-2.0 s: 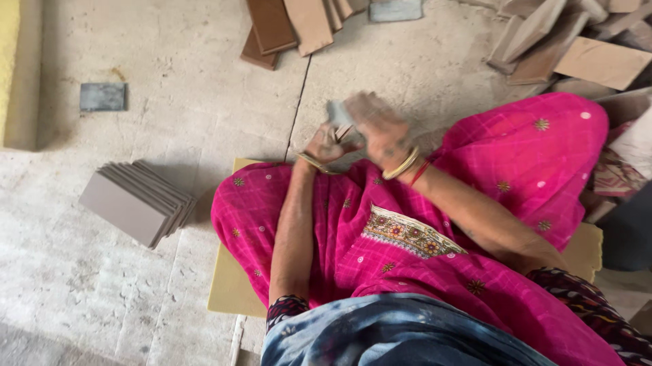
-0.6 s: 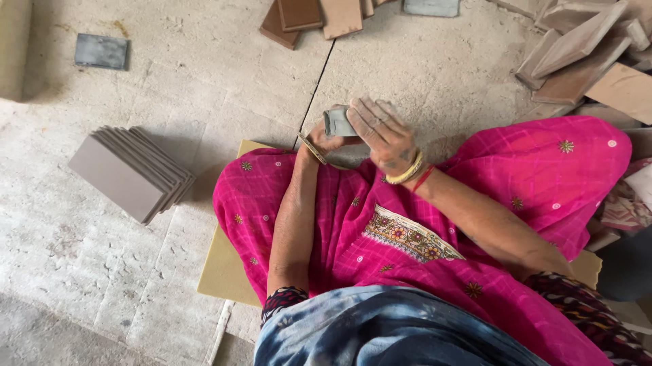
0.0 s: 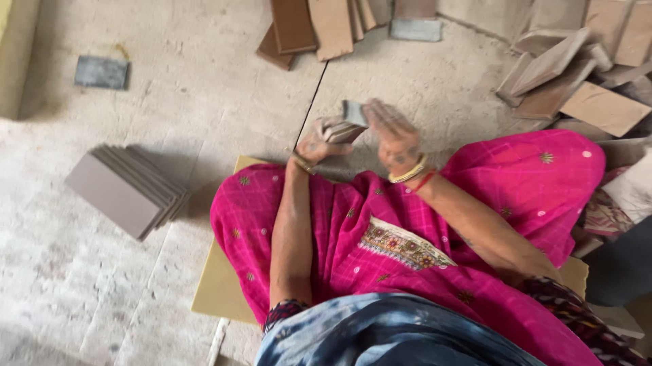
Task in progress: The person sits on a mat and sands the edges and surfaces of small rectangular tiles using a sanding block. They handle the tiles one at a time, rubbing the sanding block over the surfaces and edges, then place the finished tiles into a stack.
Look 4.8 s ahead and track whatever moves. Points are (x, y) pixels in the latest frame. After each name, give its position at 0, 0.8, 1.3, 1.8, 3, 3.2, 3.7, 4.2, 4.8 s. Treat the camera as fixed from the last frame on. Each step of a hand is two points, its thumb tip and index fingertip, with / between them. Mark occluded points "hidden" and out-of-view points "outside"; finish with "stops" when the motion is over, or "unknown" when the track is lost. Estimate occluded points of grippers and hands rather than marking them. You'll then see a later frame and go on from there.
small bundle of brown tiles: (345, 132) (365, 122) (323, 146) (347, 140) (346, 124) (346, 126) stops
grey sanding block: (358, 114) (388, 97) (326, 133) (300, 139) (367, 109) (363, 110) (369, 112) (347, 120) (384, 112)
left hand: (351, 153)/(356, 125) (378, 139)/(377, 107) (326, 157)/(328, 143) (323, 151)/(322, 146) (345, 138)/(345, 118) (343, 139)/(341, 124) (340, 144)/(343, 124) (335, 148)/(336, 134) (340, 147)/(337, 129)
right hand: (384, 124)/(371, 108) (390, 122)/(392, 110) (347, 138)/(334, 130) (327, 144)/(315, 134) (382, 119)/(372, 108) (378, 121)/(365, 109) (380, 118)/(369, 109) (364, 124)/(354, 116) (405, 130)/(396, 110)

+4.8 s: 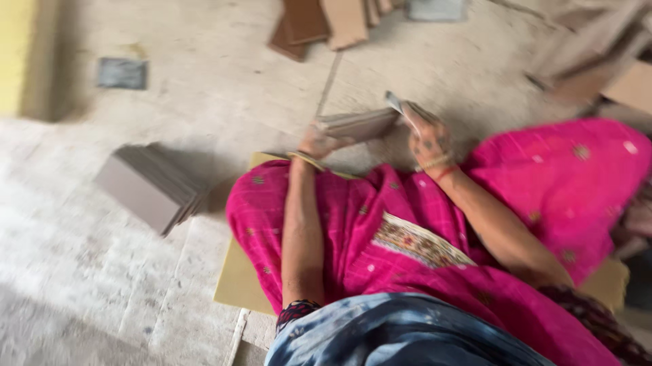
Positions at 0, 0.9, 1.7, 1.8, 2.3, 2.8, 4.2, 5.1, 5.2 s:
small bundle of brown tiles: (360, 125) (375, 132) (355, 130) (351, 132) (358, 128) (372, 147) (349, 128) (357, 129) (352, 127)
grey sanding block: (398, 106) (398, 99) (343, 119) (342, 116) (385, 103) (368, 123) (365, 115) (371, 125) (401, 115)
left hand: (353, 143)/(350, 124) (359, 175)/(357, 133) (360, 140)/(369, 115) (357, 143)/(367, 120) (366, 149)/(376, 117) (384, 148)/(394, 130) (368, 133)/(367, 115) (369, 143)/(374, 119) (364, 142)/(368, 114)
right hand: (422, 124)/(411, 104) (399, 118)/(403, 99) (370, 123)/(358, 113) (373, 121)/(359, 113) (417, 119)/(405, 105) (383, 134)/(380, 122) (383, 114)/(380, 110) (401, 118)/(394, 117) (419, 115)/(417, 113)

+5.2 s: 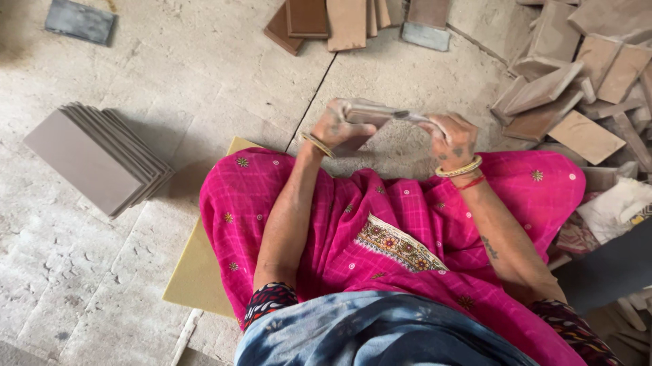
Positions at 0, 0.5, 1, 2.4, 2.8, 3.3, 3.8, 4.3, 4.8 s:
small bundle of brown tiles: (364, 120) (355, 123) (361, 123) (368, 122) (367, 121) (373, 134) (382, 119) (388, 126) (393, 115)
grey sanding block: (411, 117) (380, 119) (383, 121) (384, 118) (372, 121) (384, 127) (434, 103) (432, 115) (409, 125)
left hand: (374, 136)/(380, 111) (373, 135)/(379, 112) (376, 135)/(386, 110) (382, 134)/(390, 113) (366, 123)/(385, 107) (377, 134)/(394, 113) (395, 122)/(397, 100) (406, 127)/(393, 99) (401, 127)/(407, 105)
right hand: (427, 119)/(427, 116) (402, 120)/(394, 115) (403, 125)/(392, 117) (407, 115)/(398, 112) (390, 127)/(382, 114) (399, 126)/(398, 118) (447, 102)/(441, 99) (431, 118)/(434, 113) (429, 118)/(420, 115)

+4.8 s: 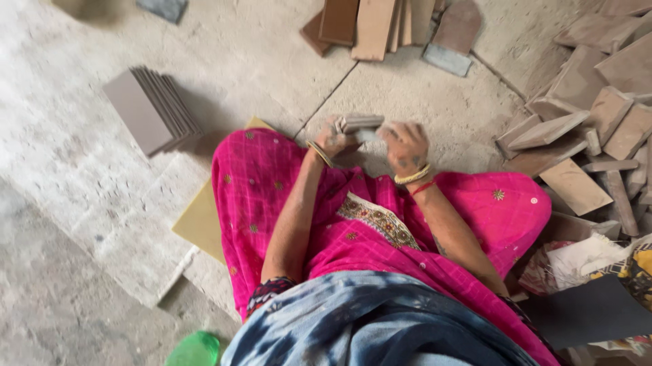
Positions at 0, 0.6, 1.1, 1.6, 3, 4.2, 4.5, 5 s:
small bundle of brown tiles: (360, 125) (359, 135) (362, 136) (367, 137) (362, 137) (386, 135) (378, 144) (382, 152)
grey sanding block: (371, 136) (364, 147) (376, 141) (373, 142) (406, 134) (407, 119) (387, 126) (392, 134)
left hand: (364, 136)/(373, 120) (366, 147)/(375, 129) (374, 150)/(382, 131) (377, 146)/(386, 131) (369, 139)/(367, 120) (397, 145)/(394, 126) (388, 142)/(382, 134) (390, 149)/(387, 144)
right hand: (389, 134)/(380, 130) (383, 144)/(377, 139) (398, 146)/(388, 139) (394, 145)/(384, 137) (401, 141)/(410, 145) (415, 131)/(418, 115) (402, 135)/(398, 117) (408, 144)/(406, 122)

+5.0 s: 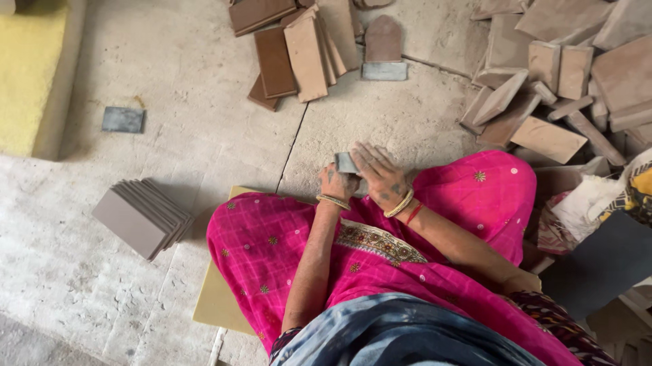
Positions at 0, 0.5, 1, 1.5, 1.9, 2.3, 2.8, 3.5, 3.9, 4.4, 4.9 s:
small bundle of brown tiles: (352, 178) (347, 177) (344, 169) (327, 178) (320, 180) (321, 173) (312, 170) (307, 173) (314, 171) (317, 169) (324, 170)
grey sanding block: (348, 163) (345, 165) (353, 147) (341, 156) (325, 162) (357, 158) (335, 161) (306, 166) (334, 161) (292, 171) (281, 177)
left hand: (358, 173)/(354, 170) (358, 170)/(348, 164) (354, 175)/(347, 161) (328, 190)/(318, 177) (323, 191)/(316, 184) (315, 183)/(307, 172) (305, 179)/(303, 165) (307, 183)/(300, 167) (308, 180)/(309, 161) (311, 177)/(312, 163) (308, 172)/(311, 163)
right hand: (367, 166)/(355, 148) (370, 163)/(355, 149) (361, 160)/(357, 148) (351, 163)/(342, 154) (344, 162)/(330, 156) (364, 160)/(364, 154) (337, 161)/(338, 158) (313, 162)/(311, 163) (345, 159)/(337, 158) (305, 167)/(305, 168) (293, 172)/(297, 173)

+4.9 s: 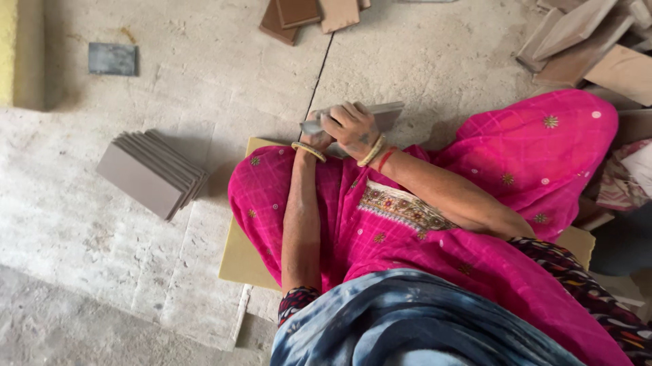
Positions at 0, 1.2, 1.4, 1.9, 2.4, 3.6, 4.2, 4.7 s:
grey sanding block: (316, 126) (401, 105) (398, 106) (420, 105) (395, 108) (386, 112) (407, 113) (317, 117)
left hand: (345, 120)/(350, 109) (350, 131)/(348, 109) (348, 130)/(348, 109) (350, 131)/(348, 107) (345, 129)/(344, 108) (347, 134)/(349, 108) (345, 136)/(348, 112) (348, 115)/(350, 107)
right hand: (329, 120)/(334, 120) (418, 106)/(412, 104) (410, 105)/(406, 104) (423, 107)/(425, 107) (410, 111)/(405, 108) (398, 110)/(399, 111) (420, 115)/(413, 111) (329, 115)/(333, 116)

